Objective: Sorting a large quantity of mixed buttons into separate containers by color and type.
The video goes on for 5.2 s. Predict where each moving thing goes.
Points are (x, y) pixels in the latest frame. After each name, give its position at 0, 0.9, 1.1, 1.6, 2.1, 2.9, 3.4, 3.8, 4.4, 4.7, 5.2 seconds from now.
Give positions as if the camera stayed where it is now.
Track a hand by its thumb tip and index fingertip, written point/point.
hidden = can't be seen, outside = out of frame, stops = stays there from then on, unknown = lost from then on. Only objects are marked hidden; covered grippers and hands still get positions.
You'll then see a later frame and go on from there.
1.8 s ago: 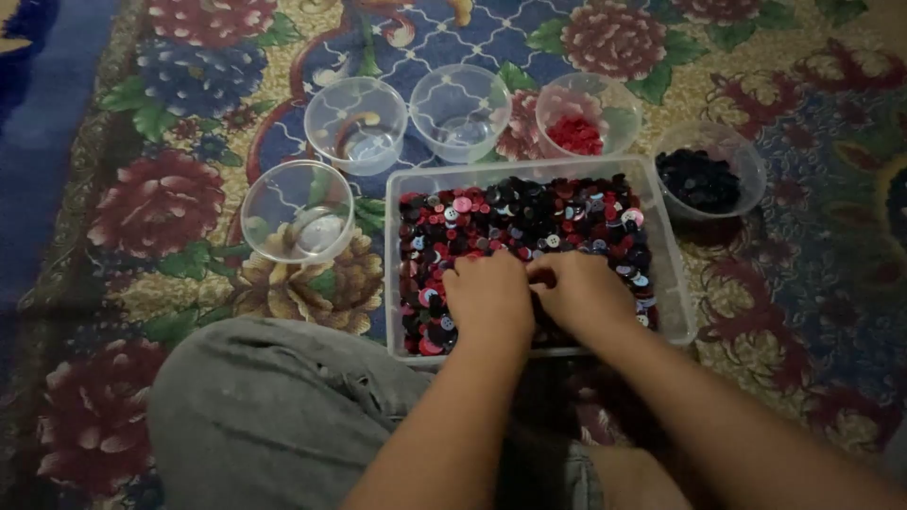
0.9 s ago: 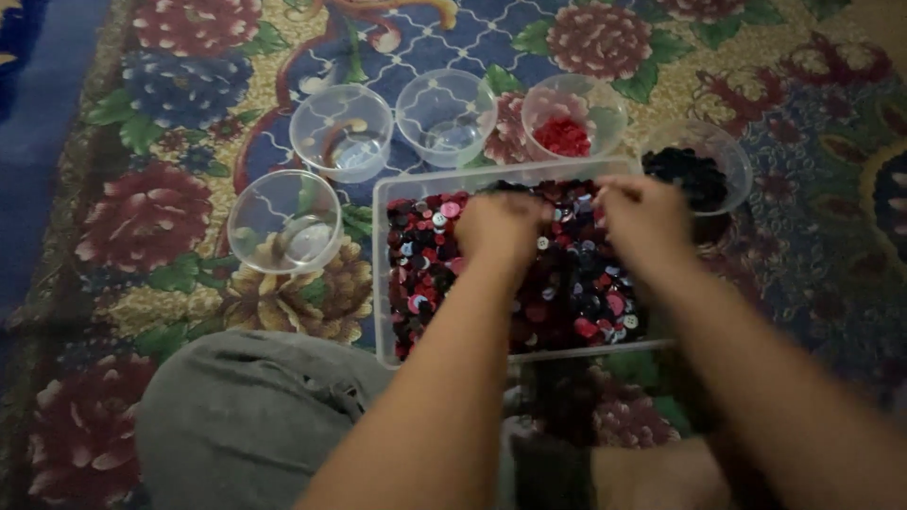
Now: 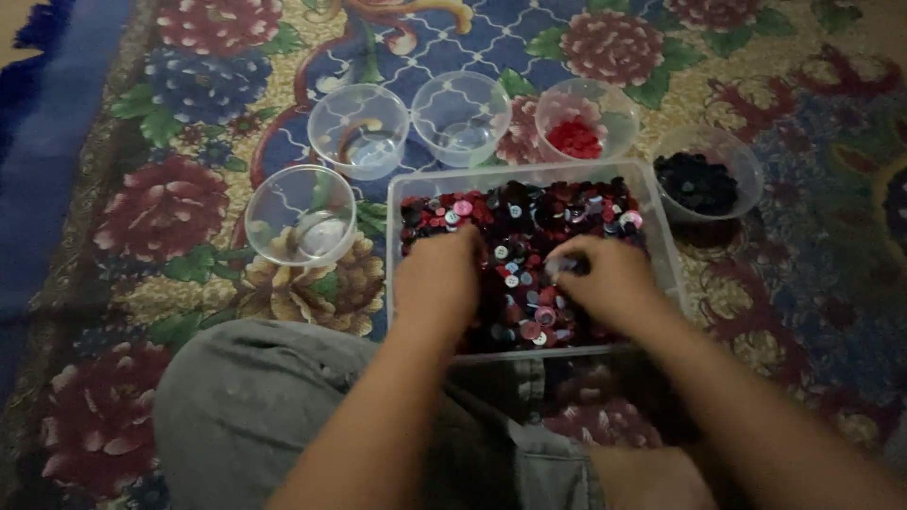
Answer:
small red button: hidden hidden hidden hidden (542, 249) (575, 122) hidden hidden hidden hidden hidden
left hand: (460, 269)/(477, 262) (494, 260)/(487, 263) (496, 259)/(494, 261) (505, 281)/(489, 274) (534, 245)/(539, 247) (576, 120)/(577, 156) (470, 273)/(466, 240) (475, 244)/(482, 235) (470, 237)/(463, 220) (469, 218)/(469, 208) (466, 217)/(470, 213)
right hand: (568, 286)/(559, 266) (575, 250)/(571, 241) (585, 257)/(582, 248) (584, 258)/(577, 244) (552, 251)/(555, 237) (560, 262)/(561, 253) (518, 331)/(518, 290) (524, 308)/(525, 294) (530, 252)/(526, 239) (519, 245)/(516, 233) (493, 232)/(487, 216)

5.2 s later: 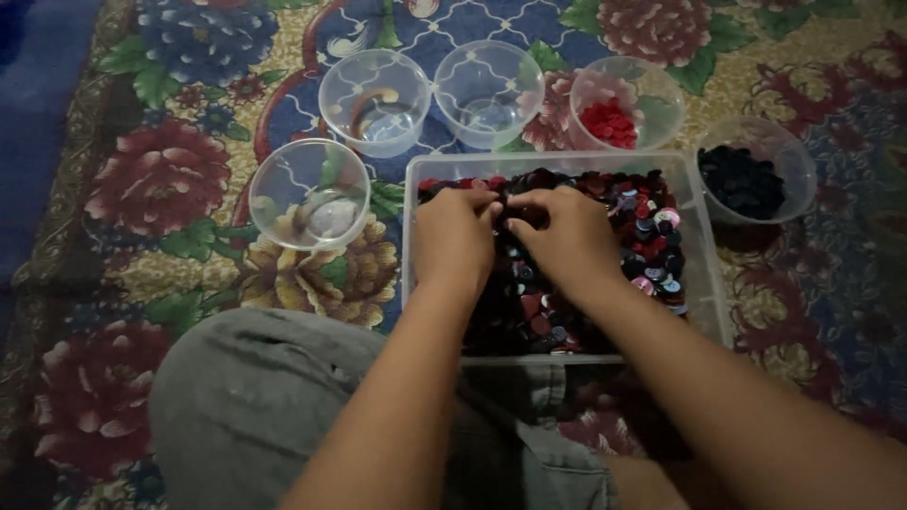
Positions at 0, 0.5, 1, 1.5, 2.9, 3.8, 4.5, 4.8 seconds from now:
small red button: hidden (502, 230) (509, 255) (501, 253) (593, 129) hidden hidden hidden
left hand: (491, 210)/(494, 205) (499, 238)/(489, 231) (504, 262)/(504, 254) (498, 263)/(486, 262) (591, 135)/(580, 138) (565, 211)/(541, 206) (475, 249)/(480, 250) (492, 251)/(496, 241)
right hand: (519, 226)/(513, 210) (567, 246)/(566, 239) (542, 248)/(538, 229) (552, 262)/(549, 252) (631, 193)/(625, 195) (592, 205)/(590, 208) (575, 260)/(567, 248) (543, 245)/(544, 236)

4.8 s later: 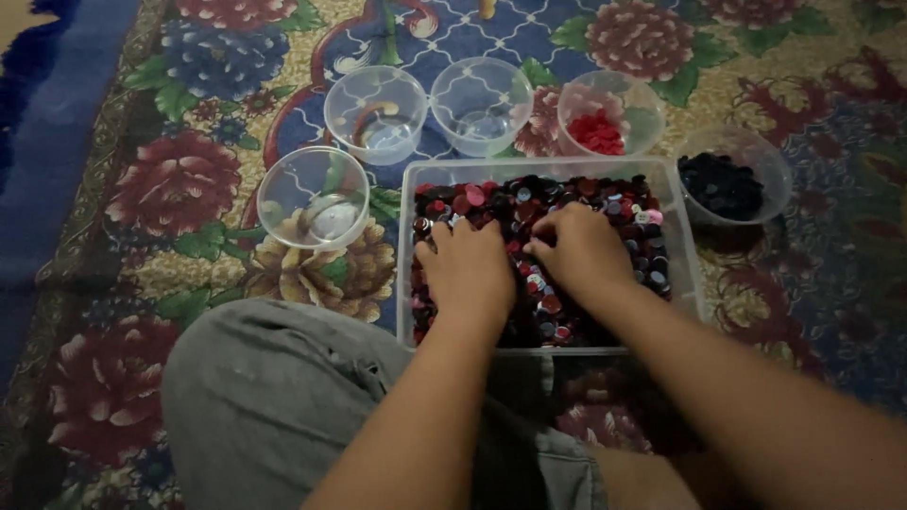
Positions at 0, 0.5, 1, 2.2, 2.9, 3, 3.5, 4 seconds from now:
small red button: hidden (566, 232) (623, 134) hidden hidden hidden hidden hidden
handful of mixed buttons: hidden hidden hidden hidden hidden hidden (532, 278) (565, 233)
left hand: (486, 253)/(491, 243) (515, 242)/(518, 231) (511, 238)/(512, 234) (543, 212)/(526, 203) (504, 254)/(492, 237) (489, 253)/(464, 220) (538, 303)/(479, 267) (518, 187)/(486, 218)
right hand: (536, 248)/(538, 240) (571, 235)/(568, 233) (629, 136)/(630, 134) (570, 255)/(568, 251) (643, 117)/(645, 98) (628, 161)/(634, 173) (563, 306)/(592, 278) (600, 197)/(585, 205)

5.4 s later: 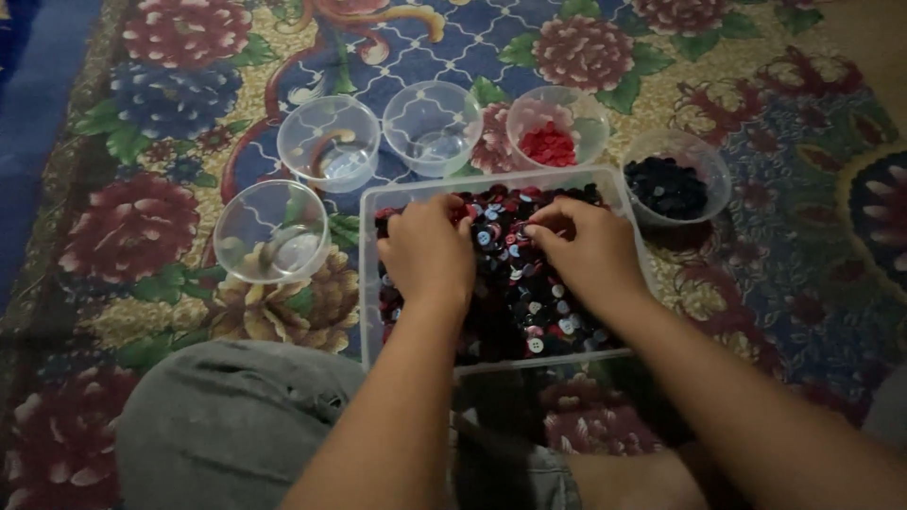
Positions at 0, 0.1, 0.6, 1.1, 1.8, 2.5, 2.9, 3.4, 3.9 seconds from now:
left hand: (466, 222)/(457, 213) (469, 223)/(460, 215) (463, 232)/(454, 227) (458, 224)/(453, 225) (510, 172)/(503, 169) (512, 226)/(515, 212) (505, 231)/(500, 222) (519, 198)/(515, 193) (505, 184)/(497, 171)
right hand: (534, 236)/(534, 225) (539, 240)/(537, 229) (577, 129)/(587, 106) (541, 246)/(539, 238) (598, 180)/(600, 179) (571, 255)/(574, 241) (574, 246)/(571, 243) (588, 172)/(580, 160) (543, 230)/(534, 221)

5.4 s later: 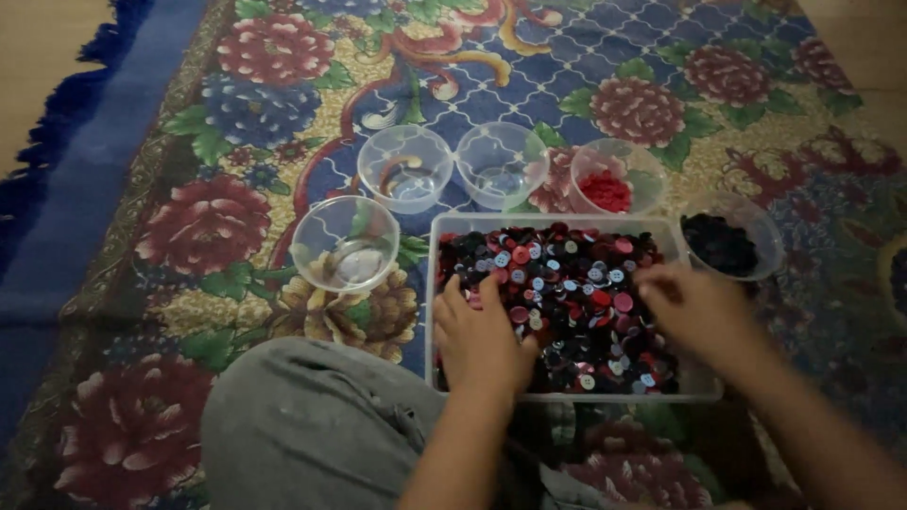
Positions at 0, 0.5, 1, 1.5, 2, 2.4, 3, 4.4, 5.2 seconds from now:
handful of mixed buttons: hidden (566, 344) (580, 290) hidden hidden hidden hidden hidden hidden
left hand: (533, 340)/(489, 280) (568, 366)/(502, 324) (552, 266)/(535, 259) (487, 282)/(477, 268) (529, 321)/(528, 313) (531, 333)/(529, 324) (527, 335)/(530, 330) (537, 313)/(552, 304) (519, 303)/(509, 294)
right hand: (649, 294)/(643, 282) (567, 377)/(600, 389) (610, 276)/(621, 287) (636, 292)/(624, 274) (588, 335)/(584, 314) (587, 332)/(583, 315) (604, 315)/(609, 303) (573, 323)/(571, 306) (648, 192)/(666, 159)

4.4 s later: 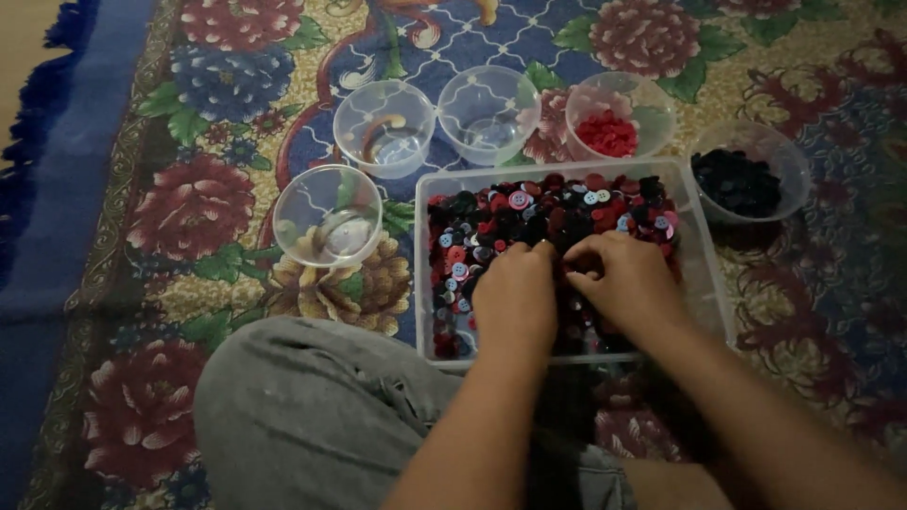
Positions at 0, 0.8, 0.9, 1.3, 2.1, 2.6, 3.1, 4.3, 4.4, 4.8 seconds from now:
left hand: (532, 273)/(548, 263) (511, 264)/(502, 256) (527, 272)/(516, 253) (533, 282)/(540, 270) (532, 284)/(531, 278) (543, 288)/(526, 288) (535, 299)/(516, 295) (534, 261)/(508, 226) (509, 281)/(490, 233) (524, 307)/(499, 246)
right hand: (575, 280)/(572, 263) (648, 129)/(668, 88) (623, 192)/(622, 171) (569, 299)/(558, 273) (614, 170)/(612, 158) (595, 315)/(589, 292) (600, 310)/(596, 298) (654, 132)/(651, 126) (645, 173)/(640, 167) (538, 317)/(533, 263)

